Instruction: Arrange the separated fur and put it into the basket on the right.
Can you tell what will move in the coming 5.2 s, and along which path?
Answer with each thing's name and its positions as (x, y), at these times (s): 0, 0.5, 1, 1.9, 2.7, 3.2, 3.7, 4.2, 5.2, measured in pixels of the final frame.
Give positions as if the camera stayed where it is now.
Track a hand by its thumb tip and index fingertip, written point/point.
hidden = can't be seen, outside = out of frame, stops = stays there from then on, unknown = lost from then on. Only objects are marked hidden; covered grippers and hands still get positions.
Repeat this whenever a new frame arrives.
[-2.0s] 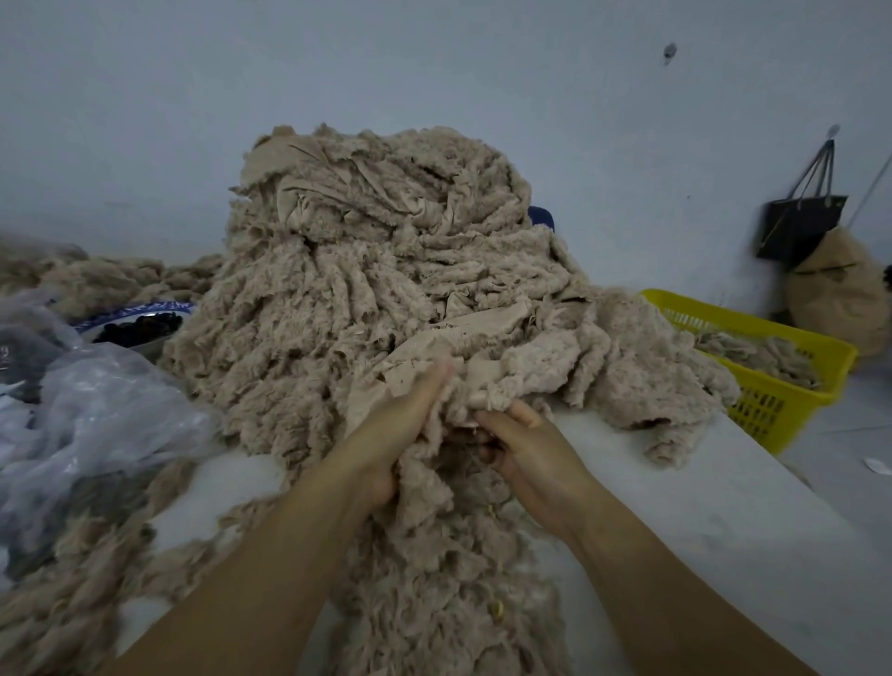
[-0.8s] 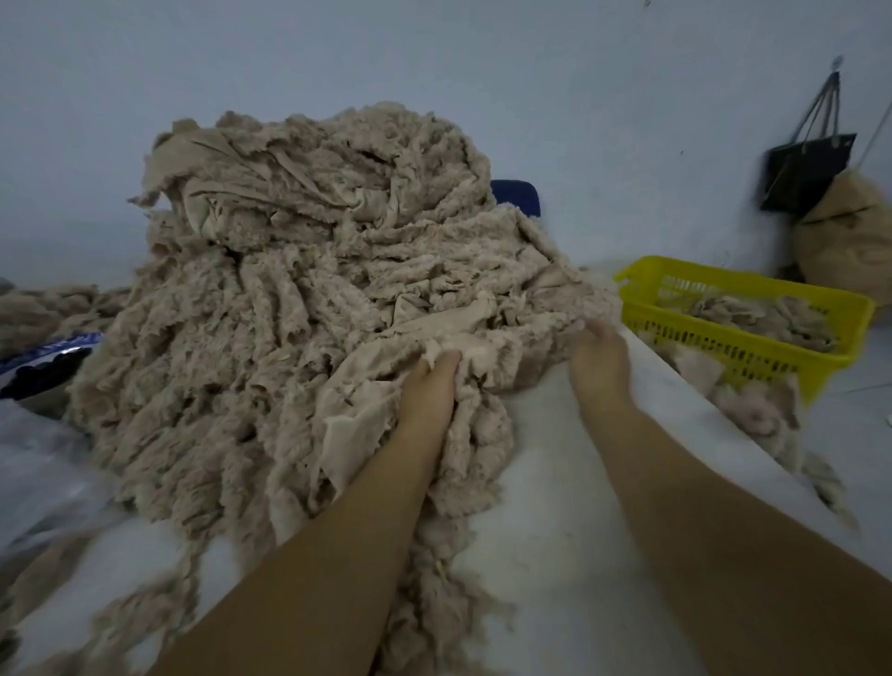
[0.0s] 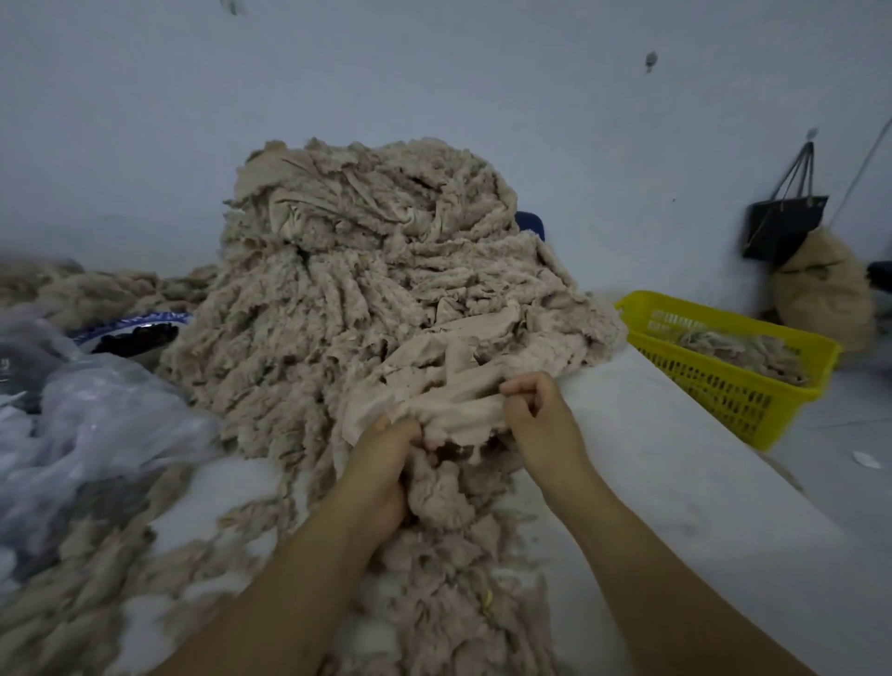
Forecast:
beige fur cutout piece: (443, 460) (420, 470) (434, 473) (450, 438) (437, 477) (430, 469) (416, 448) (457, 471) (428, 450)
left hand: (424, 437)/(435, 416) (400, 400)/(413, 423) (428, 437)/(439, 412) (482, 418)/(486, 424) (437, 389)/(461, 394) (419, 379)/(444, 375) (391, 412)/(408, 400) (493, 412)/(467, 441) (403, 371)/(425, 384)
right hand: (508, 391)/(504, 391) (476, 431)/(469, 448) (484, 433)/(485, 460) (459, 407)/(463, 423) (475, 398)/(462, 393) (525, 405)/(528, 421) (466, 389)/(462, 412) (485, 378)/(464, 395) (477, 387)/(487, 432)

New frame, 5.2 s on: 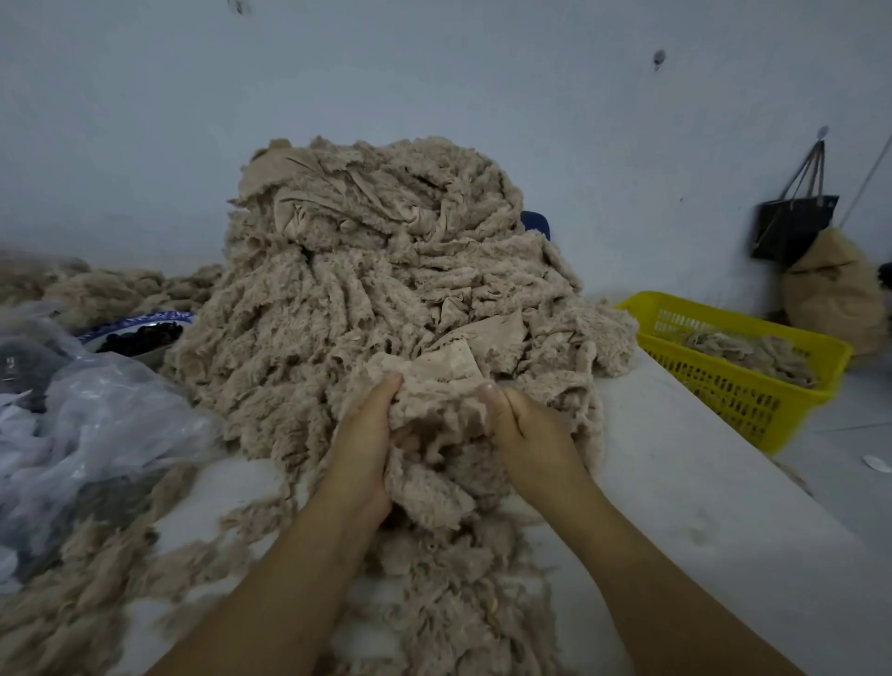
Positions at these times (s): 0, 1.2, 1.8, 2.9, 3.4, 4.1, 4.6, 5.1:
beige fur cutout piece: (432, 453) (429, 466) (430, 465) (452, 389) (484, 421) (480, 411) (455, 407) (502, 448)
beige pre-cut fur sheet: (460, 371) (467, 376) (470, 372) (479, 361) (491, 354) (488, 347) (473, 361) (454, 373)
left hand: (407, 372)/(429, 386) (421, 376)/(430, 397) (427, 372)/(446, 369) (430, 355)/(464, 368) (398, 337)/(420, 362) (383, 347)/(402, 354) (516, 446)/(493, 464) (505, 426)/(465, 480)
right hand: (481, 389)/(492, 435) (518, 393)/(515, 404) (479, 400)/(466, 428) (447, 405)/(453, 397) (506, 382)/(503, 398) (524, 367)/(499, 372) (473, 391)/(459, 374) (473, 442)/(469, 431)

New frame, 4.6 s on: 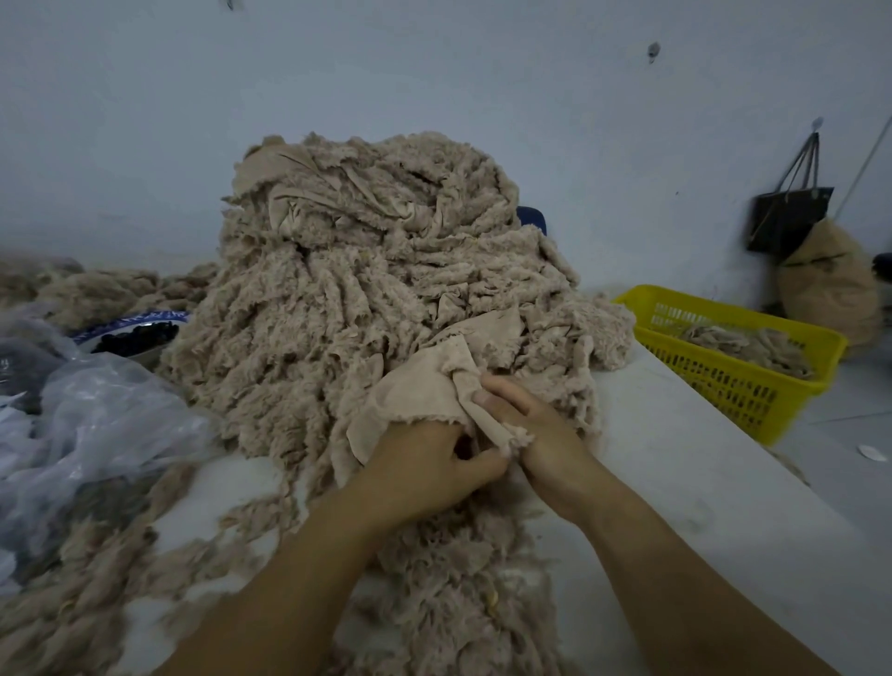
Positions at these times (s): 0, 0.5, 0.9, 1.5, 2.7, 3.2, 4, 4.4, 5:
beige fur cutout piece: (453, 401) (500, 441) (651, 392) (660, 398) stops
beige pre-cut fur sheet: (471, 355) (452, 369) (456, 376) (471, 390) (456, 398) (475, 375) (468, 382) (477, 392) (455, 401)
left hand: (515, 440)/(492, 458) (503, 420)/(464, 475) (453, 416)/(445, 393) (522, 457)/(508, 477) (349, 383)/(359, 385) (489, 380)/(477, 359) (494, 389)/(507, 412) (481, 377)/(510, 390) (443, 358)/(448, 385)
right hand: (471, 386)/(457, 369) (471, 437)/(467, 426) (588, 356)/(526, 362) (497, 381)/(487, 401) (526, 381)/(504, 367) (486, 379)/(470, 369) (485, 375)/(474, 395) (522, 371)/(506, 384) (474, 376)/(480, 360)

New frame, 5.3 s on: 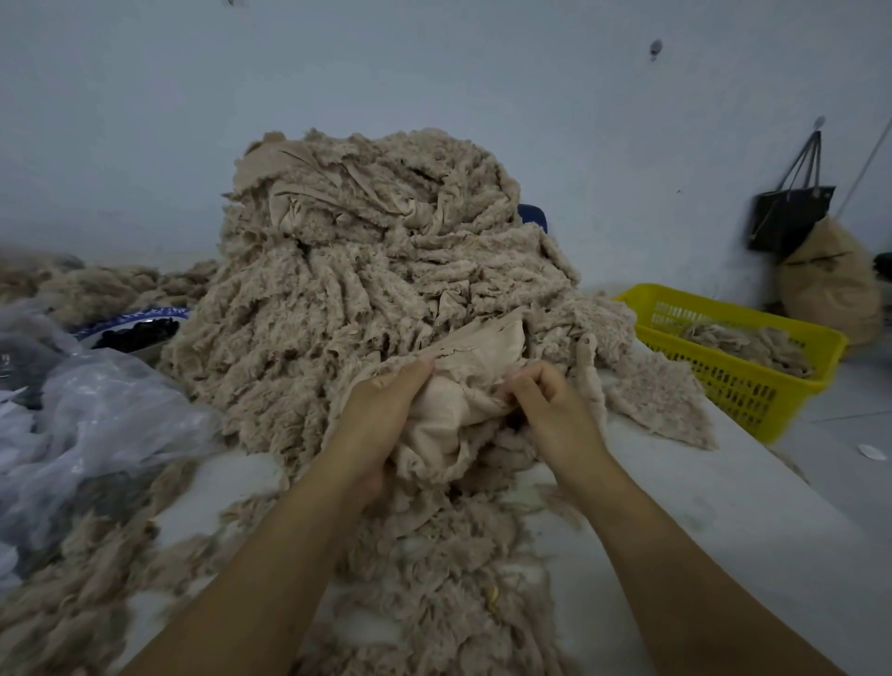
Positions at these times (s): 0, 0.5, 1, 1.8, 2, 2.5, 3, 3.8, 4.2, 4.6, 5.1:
beige pre-cut fur sheet: (457, 397) (454, 404) (454, 410) (442, 400) (426, 396) (397, 386) (466, 397) (440, 411) (426, 414) (430, 405) (466, 406)
left hand: (435, 353)/(447, 383) (444, 351)/(467, 382) (458, 368)/(476, 408) (385, 330)/(412, 354) (327, 317)/(372, 331) (330, 312)/(370, 317) (464, 367)/(473, 379) (368, 345)/(382, 353) (331, 368)/(358, 372) (330, 339)/(357, 340) (465, 365)/(475, 386)
right hand: (505, 370)/(499, 397) (487, 378)/(493, 403) (465, 381)/(474, 408) (526, 376)/(532, 410) (524, 382)/(534, 414) (506, 368)/(501, 374) (487, 374)/(460, 390) (505, 346)/(513, 409) (493, 351)/(521, 402) (505, 361)/(493, 415) (481, 367)/(451, 376)

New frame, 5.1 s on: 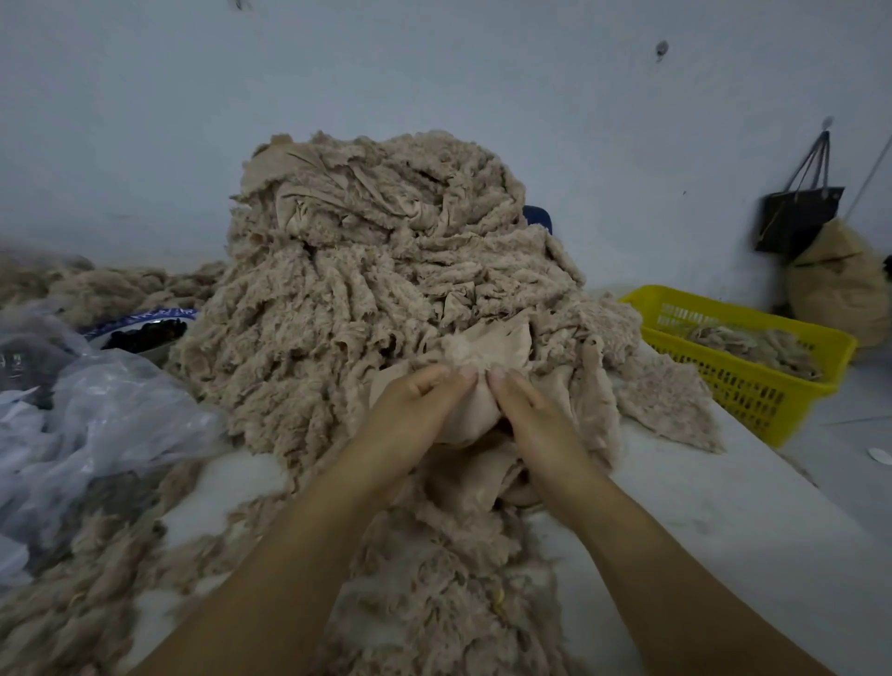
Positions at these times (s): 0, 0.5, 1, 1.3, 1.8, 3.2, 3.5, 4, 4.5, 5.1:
beige pre-cut fur sheet: (471, 407) (472, 389) (477, 391) (469, 395) (485, 394) (467, 397) (473, 402) (467, 403) (458, 399) (460, 400)
left hand: (470, 366)/(481, 387) (363, 363)/(381, 384) (384, 409)/(381, 430) (315, 400)/(330, 397) (476, 405)/(473, 373) (439, 398)/(432, 430) (458, 420)/(458, 424) (408, 421)/(415, 426) (414, 410)/(413, 420) (427, 408)/(423, 415)
right hand: (486, 368)/(457, 377) (574, 341)/(547, 334) (594, 352)/(561, 345) (599, 353)/(561, 344) (574, 346)/(531, 345) (466, 385)/(458, 388) (492, 372)/(476, 382) (419, 430)/(411, 410) (420, 421)/(412, 401) (466, 392)/(465, 380)

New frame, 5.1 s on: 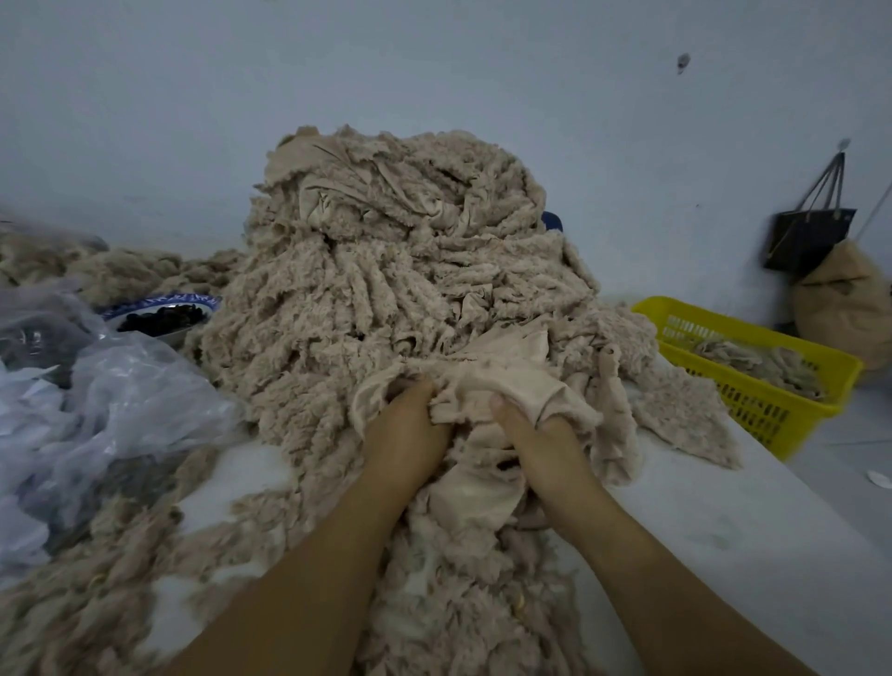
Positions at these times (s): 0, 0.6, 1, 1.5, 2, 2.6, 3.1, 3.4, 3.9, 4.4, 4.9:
beige pre-cut fur sheet: (481, 401) (490, 409) (489, 407) (492, 394) (500, 394) (503, 410) (513, 428) (502, 402) (462, 387) (482, 379) (502, 404)
left hand: (445, 408)/(441, 414) (480, 391)/(482, 387) (468, 384)/(491, 387) (485, 382)/(508, 402) (508, 398)/(492, 438) (520, 443)/(484, 460) (490, 403)/(448, 450) (473, 365)/(484, 387) (398, 320)/(430, 323) (435, 324)/(449, 318) (503, 363)/(509, 412)
right hand: (489, 394)/(490, 383) (499, 389)/(478, 401) (507, 377)/(493, 388) (491, 380)/(466, 403) (506, 388)/(478, 429) (562, 367)/(534, 384) (584, 363)/(539, 386) (461, 402)/(462, 423) (468, 410)/(462, 451) (546, 367)/(532, 384) (507, 394)/(514, 412)

